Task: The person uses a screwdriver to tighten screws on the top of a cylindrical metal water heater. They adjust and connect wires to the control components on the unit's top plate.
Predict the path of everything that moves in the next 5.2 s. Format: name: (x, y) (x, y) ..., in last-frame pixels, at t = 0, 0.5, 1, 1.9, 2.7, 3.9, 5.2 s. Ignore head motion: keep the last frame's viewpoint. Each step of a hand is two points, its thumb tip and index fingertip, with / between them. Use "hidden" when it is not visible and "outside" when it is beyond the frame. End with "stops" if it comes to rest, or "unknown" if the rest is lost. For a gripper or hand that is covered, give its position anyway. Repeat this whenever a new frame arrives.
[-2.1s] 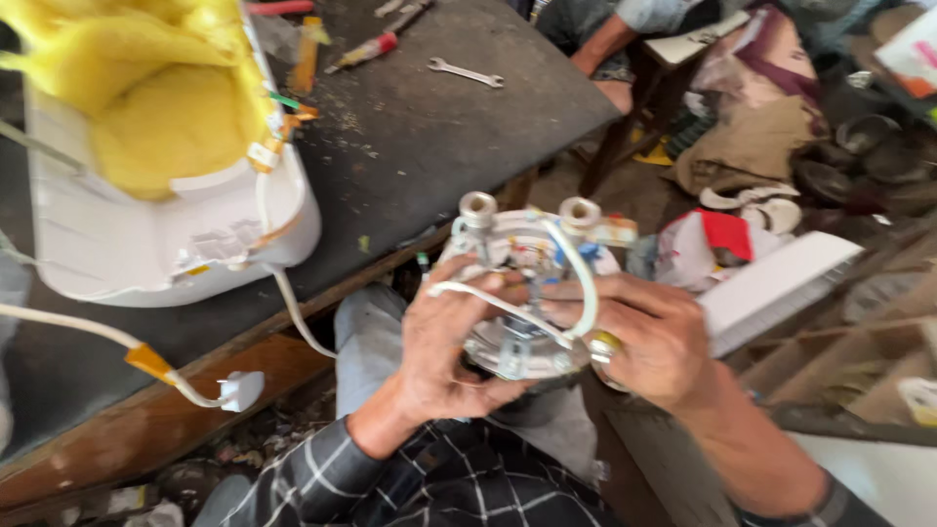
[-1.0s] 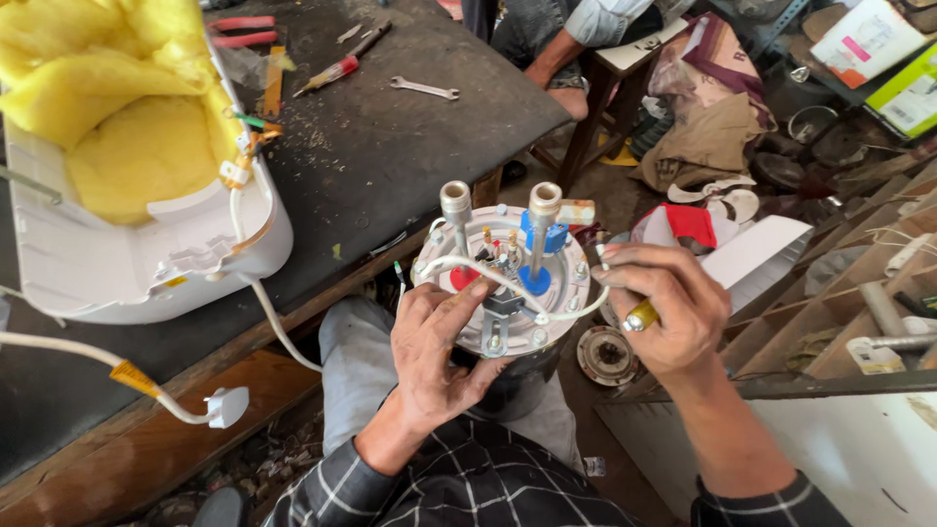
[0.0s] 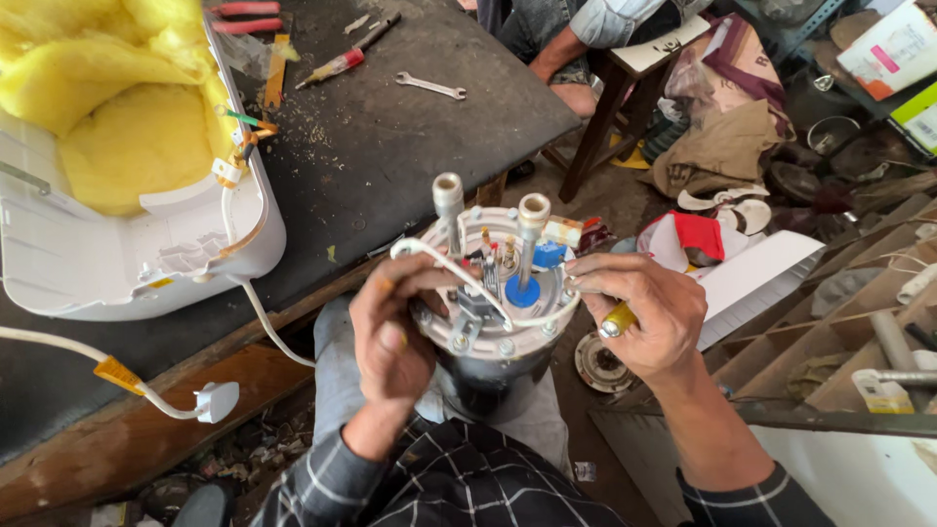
cylindrical metal water heater tank: (490, 305) (482, 304) (448, 322) (424, 337) (435, 341) (448, 336) (522, 307)
yellow-handled screwdriver: (618, 321) (635, 298) (566, 302) (610, 189) (541, 239) (516, 265) (667, 276)
long white lead wire: (425, 249) (413, 238) (355, 307) (325, 340) (335, 338) (347, 334) (457, 191)
left hand: (394, 332)/(431, 260) (381, 304)/(428, 250) (458, 424)/(379, 281) (459, 425)/(338, 275) (475, 420)/(347, 273) (487, 420)/(356, 271) (573, 278)/(464, 163)
right hand: (576, 279)/(589, 277) (574, 285)/(588, 250) (519, 325)/(501, 265) (572, 186)/(565, 176) (521, 274)/(532, 181) (510, 287)/(484, 208) (616, 254)/(631, 241)

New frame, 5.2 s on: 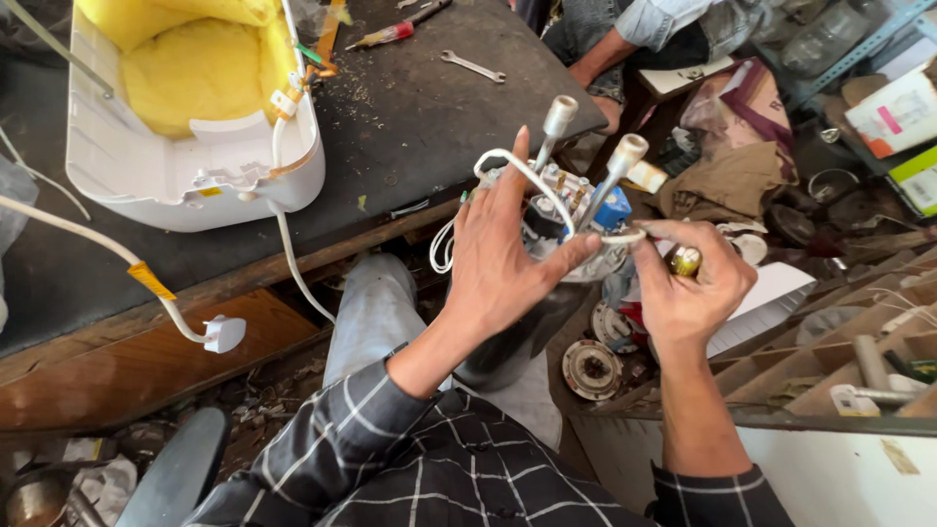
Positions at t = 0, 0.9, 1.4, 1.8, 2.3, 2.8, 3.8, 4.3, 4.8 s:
cylindrical metal water heater tank: (549, 271) (554, 261) (540, 267) (512, 277) (505, 278) (506, 276) (505, 276) (505, 272) (510, 267)
yellow-handled screwdriver: (684, 262) (701, 187) (674, 219) (622, 277) (706, 206) (663, 195) (615, 180) (619, 170) (622, 194)
long white lead wire: (505, 155) (541, 98) (518, 112) (443, 195) (419, 233) (419, 235) (418, 236) (417, 235) (429, 238)
left hand: (600, 249)/(515, 131) (619, 171)/(543, 87) (612, 203)/(532, 108) (565, 292)/(466, 164) (537, 317)/(445, 187) (539, 313)/(451, 187) (538, 317)/(449, 190) (538, 314)/(449, 190) (549, 320)/(458, 192)
right hand: (638, 238)/(654, 227) (654, 164)/(674, 163) (635, 191)/(650, 188) (583, 253)/(587, 244) (723, 171)/(701, 168) (640, 203)/(699, 130) (600, 205)/(614, 109) (596, 194)/(606, 107) (612, 224)/(602, 147)

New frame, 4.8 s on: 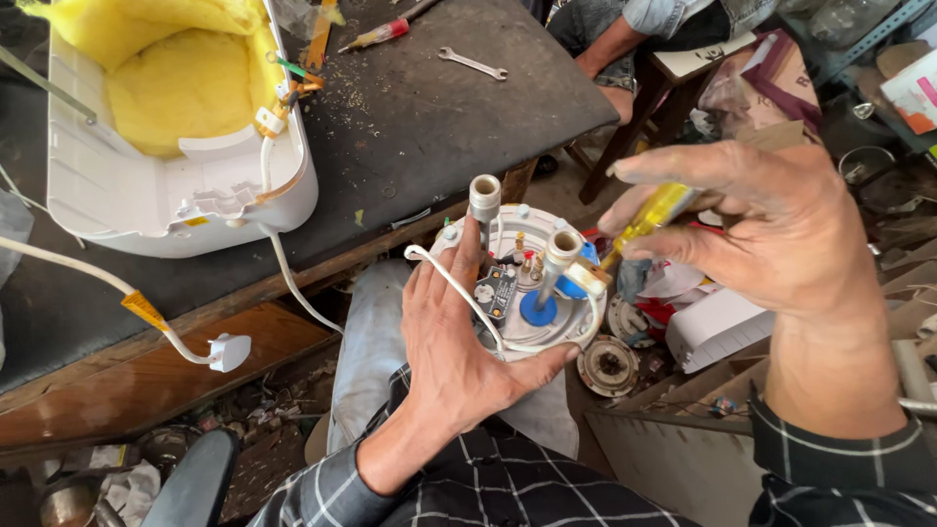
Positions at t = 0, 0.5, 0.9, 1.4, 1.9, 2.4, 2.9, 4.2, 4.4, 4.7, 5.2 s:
cylindrical metal water heater tank: (521, 293) (524, 292) (530, 290) (529, 294) (529, 294) (545, 296) (564, 285) (571, 290) (557, 290) stops
yellow-handled screwdriver: (647, 220) (643, 217) (655, 232) (652, 215) (637, 273) (683, 243) hidden (697, 240) (642, 255) (633, 252) (619, 248)
long white lead wire: (432, 262) (430, 261) (438, 266) (437, 267) (439, 266) (461, 271) (496, 228) (491, 244) (487, 250) stops
left hand: (563, 348)/(462, 213) (559, 346)/(461, 212) (567, 347)/(468, 215) (564, 354)/(469, 213) (572, 353)/(471, 215) (540, 349)/(474, 230) (533, 308)/(492, 228) (554, 317)/(491, 234) (542, 315)/(479, 235) stops
right hand: (635, 251)/(624, 168) (635, 244)/(636, 147) (648, 260)/(645, 185) (638, 235)/(650, 146) (599, 312)/(588, 246) (623, 280)/(603, 200) (578, 354)/(576, 292) (674, 271)/(721, 204) (612, 282)/(646, 197) (617, 284)/(658, 185) (596, 284)/(612, 184)

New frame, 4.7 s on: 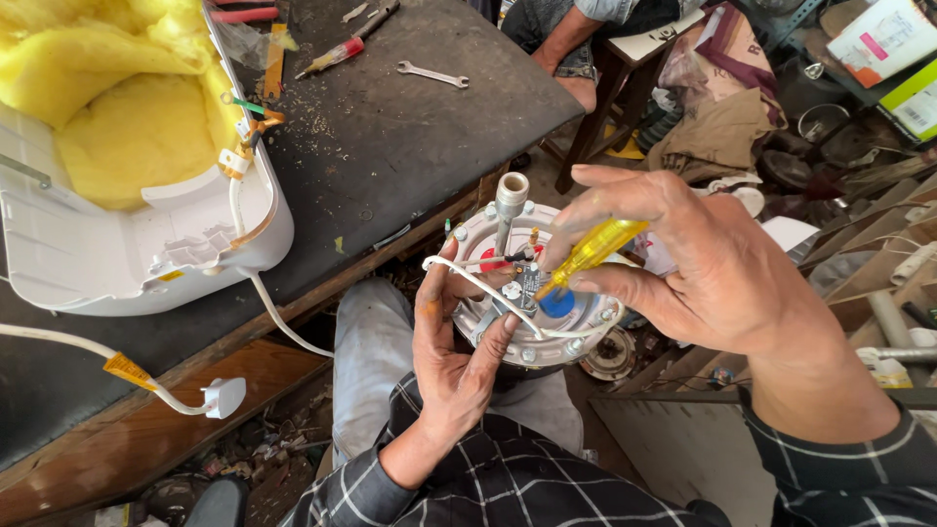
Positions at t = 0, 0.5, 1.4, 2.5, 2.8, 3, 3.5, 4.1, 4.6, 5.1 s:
cylindrical metal water heater tank: (530, 293) (533, 290) (537, 289) (535, 329) (541, 334) (542, 337) (547, 339) (533, 346) (526, 332) (490, 330)
yellow-handled screwdriver: (589, 253) (576, 249) (581, 239) (706, 343) (710, 340) (711, 338) (699, 335) (714, 324) (694, 284) (620, 270)
power cord end with terminal block and orange wires: (244, 146) (244, 146) (244, 146) (244, 146) (244, 146) (244, 146) (244, 146) (244, 146) (244, 146) (271, 147)
long white lead wire: (454, 266) (455, 263) (452, 264) (456, 349) (467, 403) (491, 397) (537, 352) (424, 464) (313, 409) (313, 409)
left hand: (517, 319)/(446, 250) (517, 318)/(450, 246) (524, 320)/(454, 246) (494, 316)/(479, 273) (506, 351)/(515, 305) (506, 350)/(541, 294) (544, 301)/(591, 234) (420, 496)/(428, 419) (246, 332)/(201, 273) (265, 190)/(245, 144)
right hand: (580, 284)/(601, 187) (561, 286)/(559, 189) (571, 259)/(568, 165) (610, 363)/(615, 332) (607, 365)/(612, 325) (610, 358)/(619, 320) (605, 365)/(610, 326) (631, 349)/(627, 312) (624, 309)/(615, 295) (558, 290)/(549, 264)

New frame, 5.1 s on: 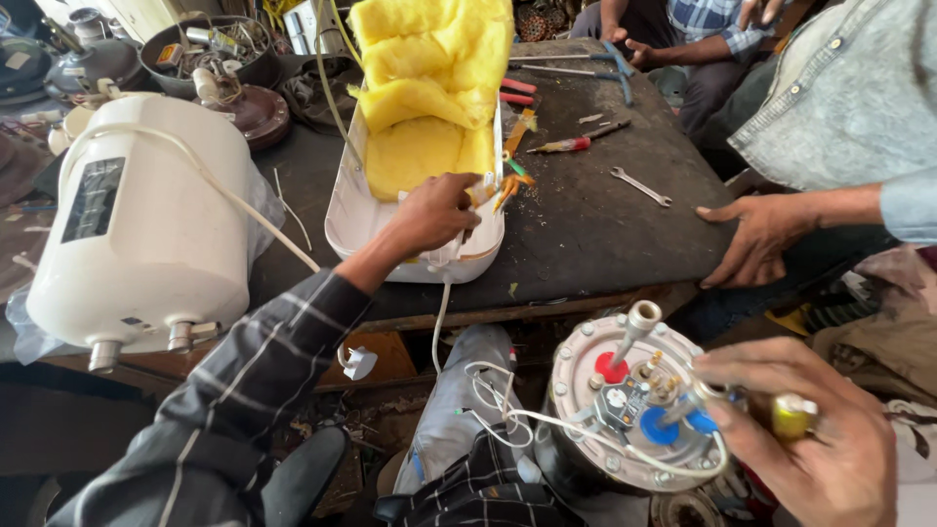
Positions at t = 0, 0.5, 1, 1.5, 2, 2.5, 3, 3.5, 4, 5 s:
cylindrical metal water heater tank: (630, 410) (598, 392) (605, 380) (620, 380) (630, 385) (644, 390) (595, 382) (559, 360) (556, 350) (556, 350)
yellow-handled screwdriver: (791, 416) (709, 389) (709, 364) (762, 312) (765, 312) (815, 337) (701, 268) (615, 208) (688, 264) (673, 279)
power cord end with terminal block and orange wires: (493, 187) (384, 40) (499, 162) (643, 315) (639, 302) (612, 278) (566, 277) (549, 257) (539, 234) (601, 237)
left hand: (473, 215)/(473, 177) (390, 64)/(381, 51) unknown
right hand: (714, 404)/(712, 377) (666, 384)/(643, 353) (671, 354)/(654, 312) (723, 312)/(687, 272) (730, 310)/(697, 270) (772, 341)/(731, 287) (669, 292)/(633, 259) (585, 232)/(573, 223) (641, 264)/(621, 252) (620, 274)/(622, 261)

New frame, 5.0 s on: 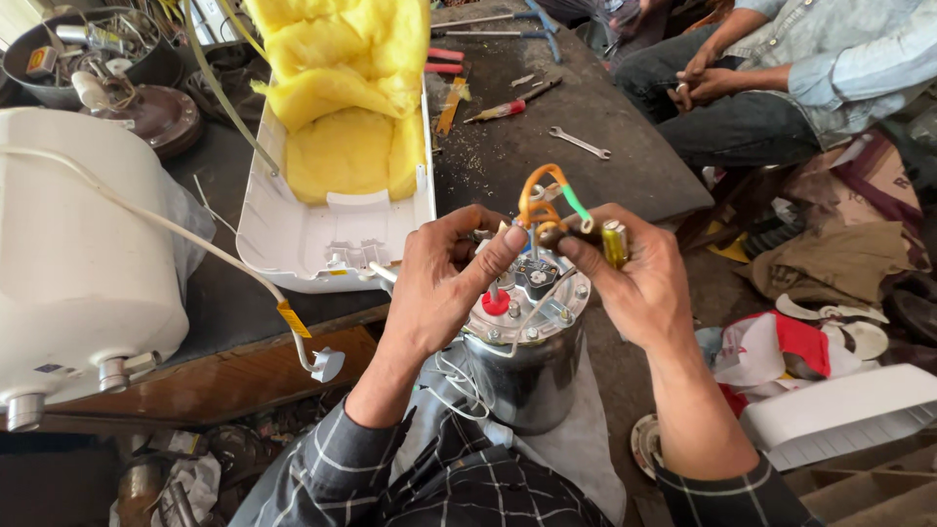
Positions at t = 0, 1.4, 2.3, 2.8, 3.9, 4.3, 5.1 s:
yellow-handled screwdriver: (613, 242) (570, 264) (574, 262) (567, 266) (602, 287) (623, 302) (640, 259)
power cord end with terminal block and orange wires: (539, 209) (529, 245) (486, 239) (410, 222) (457, 176) (452, 173) (444, 176)
long white lead wire: (480, 346) (480, 346) (480, 346) (480, 346) (536, 385) (564, 371) (588, 328)
left hand: (525, 234)/(512, 243) (512, 276)/(521, 182) (493, 262)/(476, 191) (449, 248)/(422, 189) (482, 214)/(477, 173) (479, 210)/(475, 164) (472, 212)/(468, 165)
right hand: (562, 243)/(563, 231) (548, 270)/(535, 241) (554, 270)/(533, 240) (544, 270)/(531, 249) (606, 296)/(557, 292) (583, 308)/(568, 293) (615, 284)/(617, 266)

